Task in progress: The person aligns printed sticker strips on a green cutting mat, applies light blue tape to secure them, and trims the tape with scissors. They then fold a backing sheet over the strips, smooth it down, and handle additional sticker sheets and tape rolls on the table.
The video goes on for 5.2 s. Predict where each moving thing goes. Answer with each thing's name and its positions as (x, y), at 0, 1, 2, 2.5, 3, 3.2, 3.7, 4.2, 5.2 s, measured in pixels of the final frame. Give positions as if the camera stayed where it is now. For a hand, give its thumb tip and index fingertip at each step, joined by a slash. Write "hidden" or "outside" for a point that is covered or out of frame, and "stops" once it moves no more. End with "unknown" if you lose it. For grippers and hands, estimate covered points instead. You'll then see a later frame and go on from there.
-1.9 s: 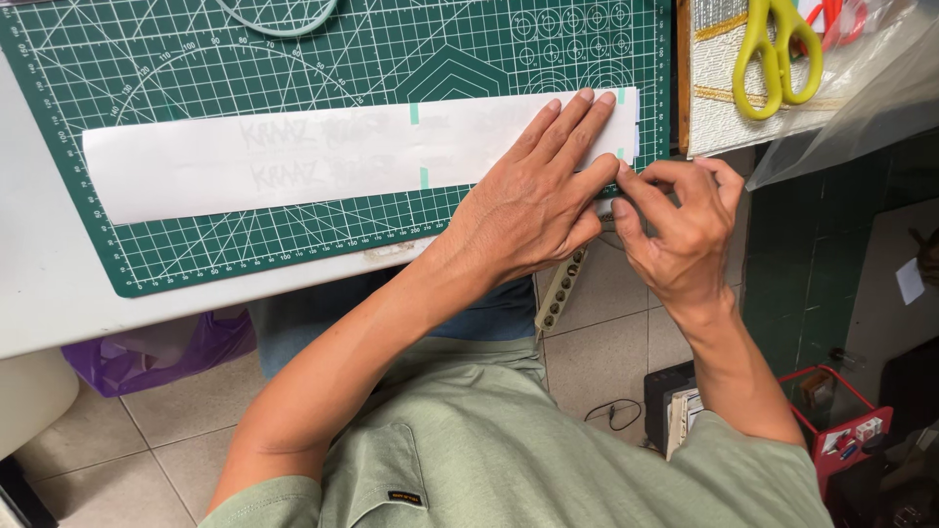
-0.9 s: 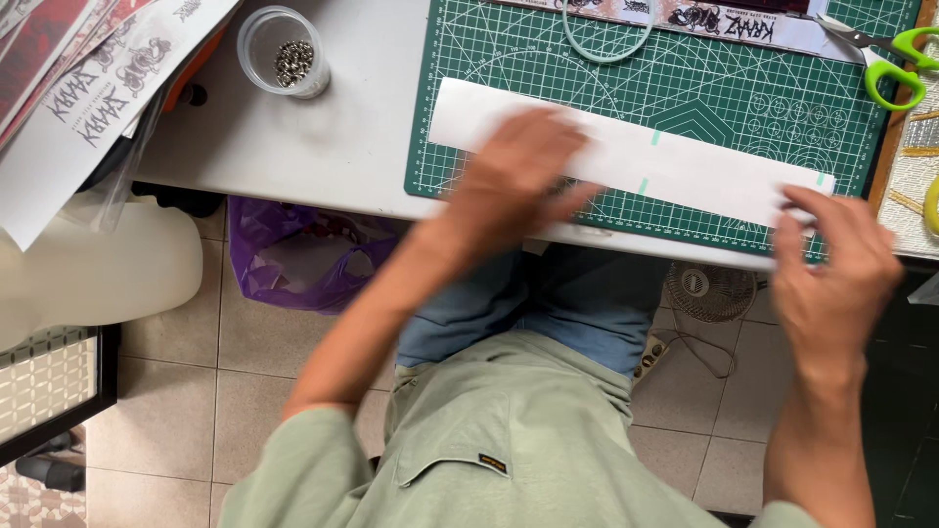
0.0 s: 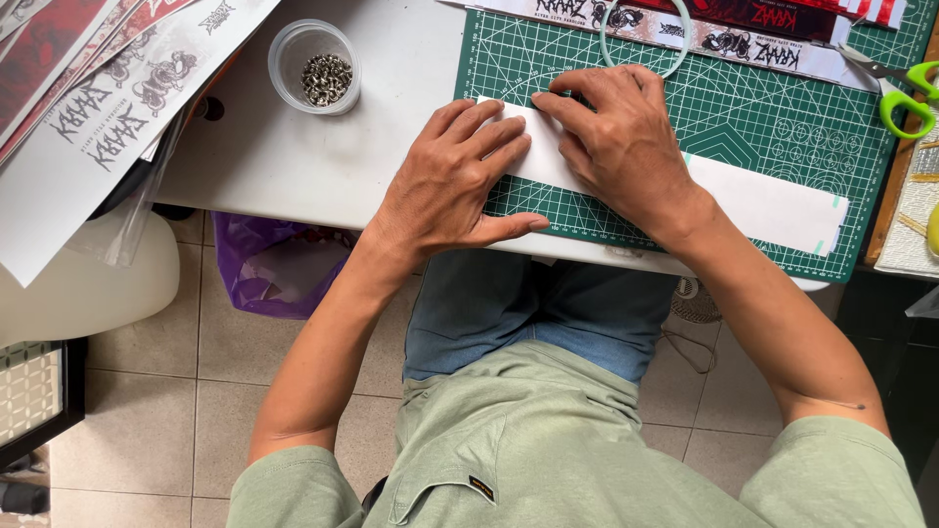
left hand: (548, 225)/(516, 139) (554, 225)/(519, 138) (516, 162)/(505, 154) (518, 161)/(509, 150) (520, 159)/(514, 143) (520, 160)/(511, 149) (521, 158)/(511, 151) (520, 160)/(515, 145) (488, 162)/(486, 157)
right hand: (557, 129)/(541, 100) (557, 124)/(534, 97) (546, 218)/(525, 193) (520, 198)/(532, 182) (524, 204)/(531, 186) (525, 183)/(535, 175) (529, 167)/(538, 162) (535, 164)/(541, 157) (624, 245)/(629, 213)

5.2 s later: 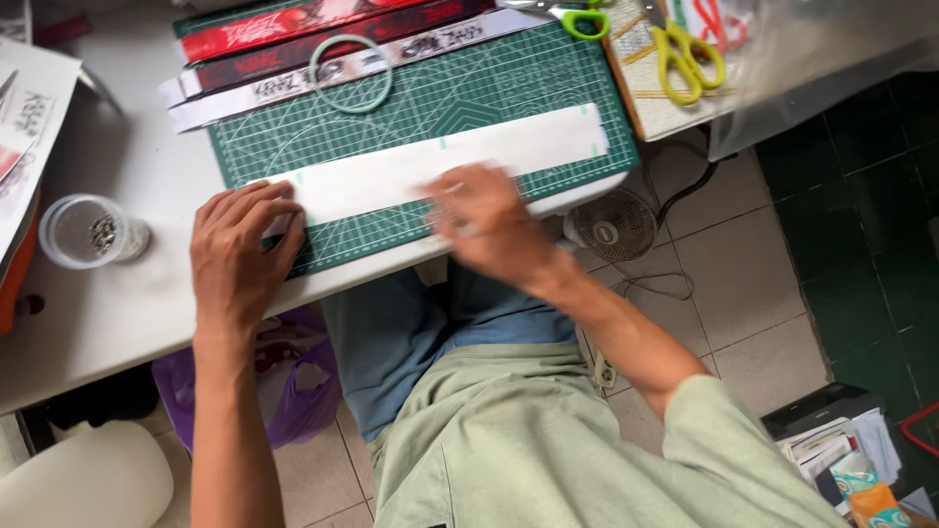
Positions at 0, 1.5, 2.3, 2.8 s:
white paper strip with green tape tabs: (431, 167) (437, 161) (449, 223) (530, 252)
left hand: (298, 214)/(292, 211) (371, 226)/(307, 167) (367, 278)/(339, 241) (354, 299)/(352, 279)
right hand: (443, 219)/(425, 192) (574, 154)/(579, 104) (596, 208)/(583, 190) (683, 226)/(695, 174)

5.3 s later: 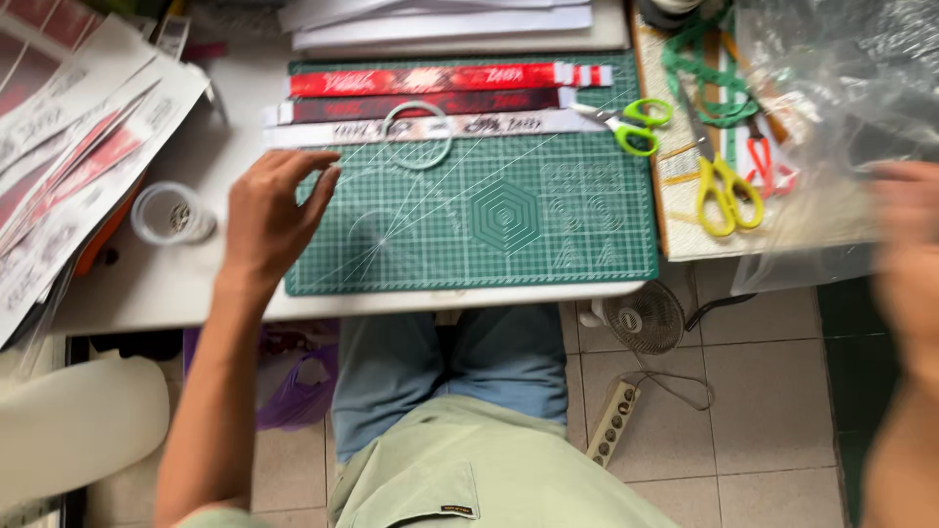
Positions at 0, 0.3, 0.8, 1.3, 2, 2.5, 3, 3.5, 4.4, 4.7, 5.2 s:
long white paper strip with faint print: hidden hidden hidden hidden outside outside outside outside outside outside (93, 187)
left hand: (343, 168)/(338, 152) (339, 165)/(326, 156) (356, 177)/(338, 172) (363, 163)/(341, 168) (154, 96)/(119, 80) (109, 134)/(70, 116) (37, 106)/(43, 120) (11, 96)/outside (96, 130)/(40, 93) (57, 109)/(18, 74) unknown

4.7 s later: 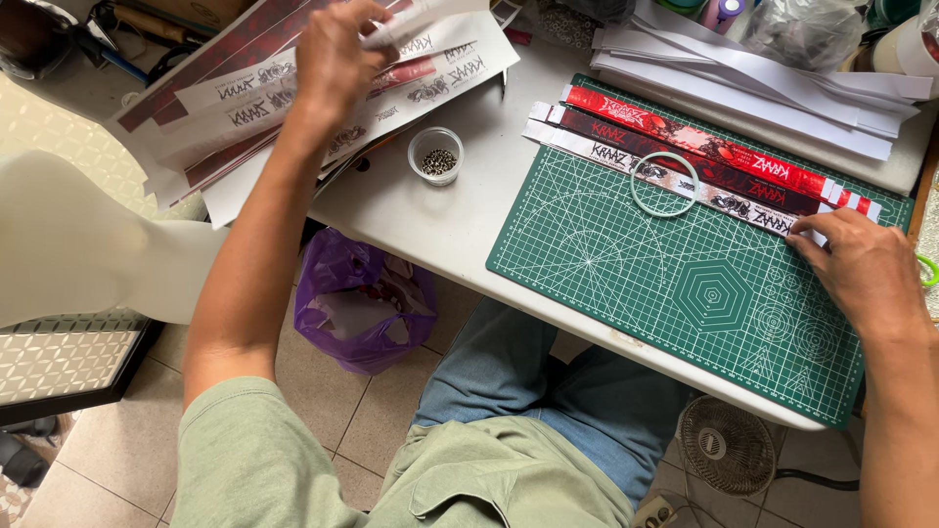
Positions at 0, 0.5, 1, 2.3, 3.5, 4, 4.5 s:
long white paper strip with faint print: (311, 66) (430, 128) (617, 225) (605, 174) (708, 99) stops
white transfer paper with two mirrored KRAAZ rows: (282, 103) (282, 103) (282, 103) (282, 103) (282, 103) (307, 71) (445, 157)
right hand: (792, 242)/(806, 234) (762, 226)/(764, 221) (622, 300)/(571, 230) (720, 276)/(708, 263) (735, 235)/(742, 221) (719, 294)/(719, 268) (716, 323)/(703, 297)

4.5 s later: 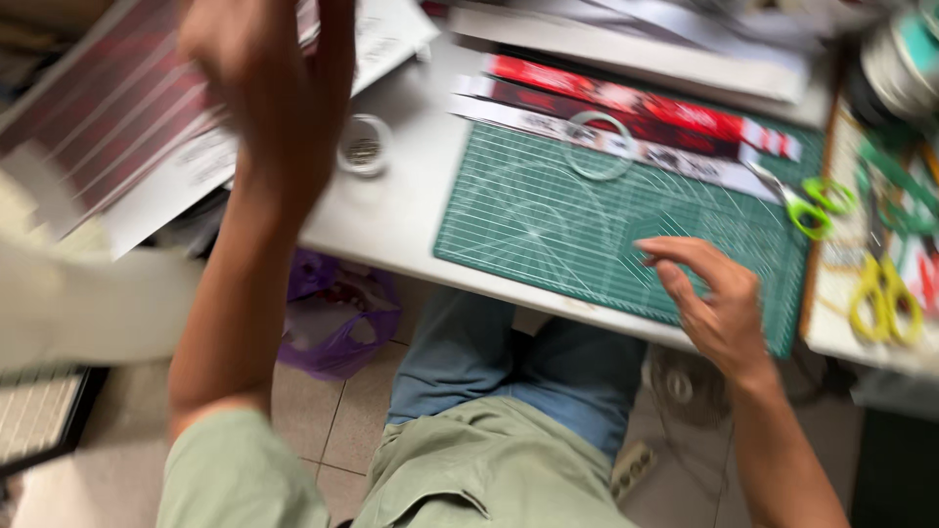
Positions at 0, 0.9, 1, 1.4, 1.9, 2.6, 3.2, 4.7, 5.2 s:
white transfer paper with two mirrored KRAAZ rows: (364, 135) (588, 241) (591, 238) (603, 242) (611, 262) stops
white KRAAZ printed ribbon: (616, 147) (616, 147) (616, 147) (616, 147) (616, 147) (618, 153) (656, 162) (646, 211) (718, 189)
thin light green tape roll: (597, 145) (597, 145) (597, 145) (597, 145) (597, 145) (597, 145) (572, 137) (452, 145) (452, 145)
left hand: (377, 37)/(370, 11) (541, 276)/(523, 219) (520, 272)/(501, 217) (517, 290)/(504, 237) (517, 296)/(508, 242) (548, 237)/(547, 211) (550, 173)/(561, 169) (538, 276)/(533, 217) (668, 201)/(675, 172)
right hand: (658, 269)/(644, 246) (720, 292)/(740, 237) (728, 286)/(751, 232) (754, 235)/(763, 212) (740, 195)/(738, 191) (737, 196)/(740, 195) (755, 207)/(754, 212) (769, 210)/(791, 177) (853, 241)/(881, 221)

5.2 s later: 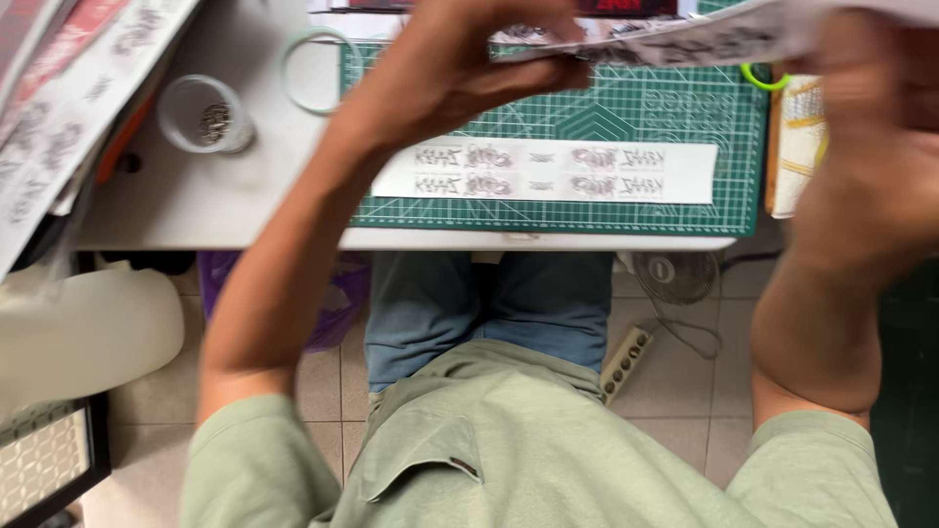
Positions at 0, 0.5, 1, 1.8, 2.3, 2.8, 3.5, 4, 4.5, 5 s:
white KRAAZ printed ribbon: (624, 53) (565, 147) (546, 171) (536, 174) (537, 176) (534, 179) (535, 180) (535, 180) (538, 177) (548, 158)
left hand: (574, 82)/(577, 40) (394, 146)/(400, 139) (384, 161)/(380, 153) (383, 153)/(379, 138) (384, 153)/(375, 143) (381, 154)/(373, 144) (381, 157)/(372, 145) (380, 157)/(373, 144) (380, 158)/(375, 143) (391, 148)/(387, 135)
right hand: (806, 76)/(838, 41) (796, 145)/(791, 138) (721, 169)/(721, 162) (702, 174)/(715, 166) (704, 173)/(715, 170) (704, 173)/(718, 169) (705, 174)/(719, 168) (705, 174)/(719, 168) (708, 177)/(723, 173) (712, 167)/(714, 167)

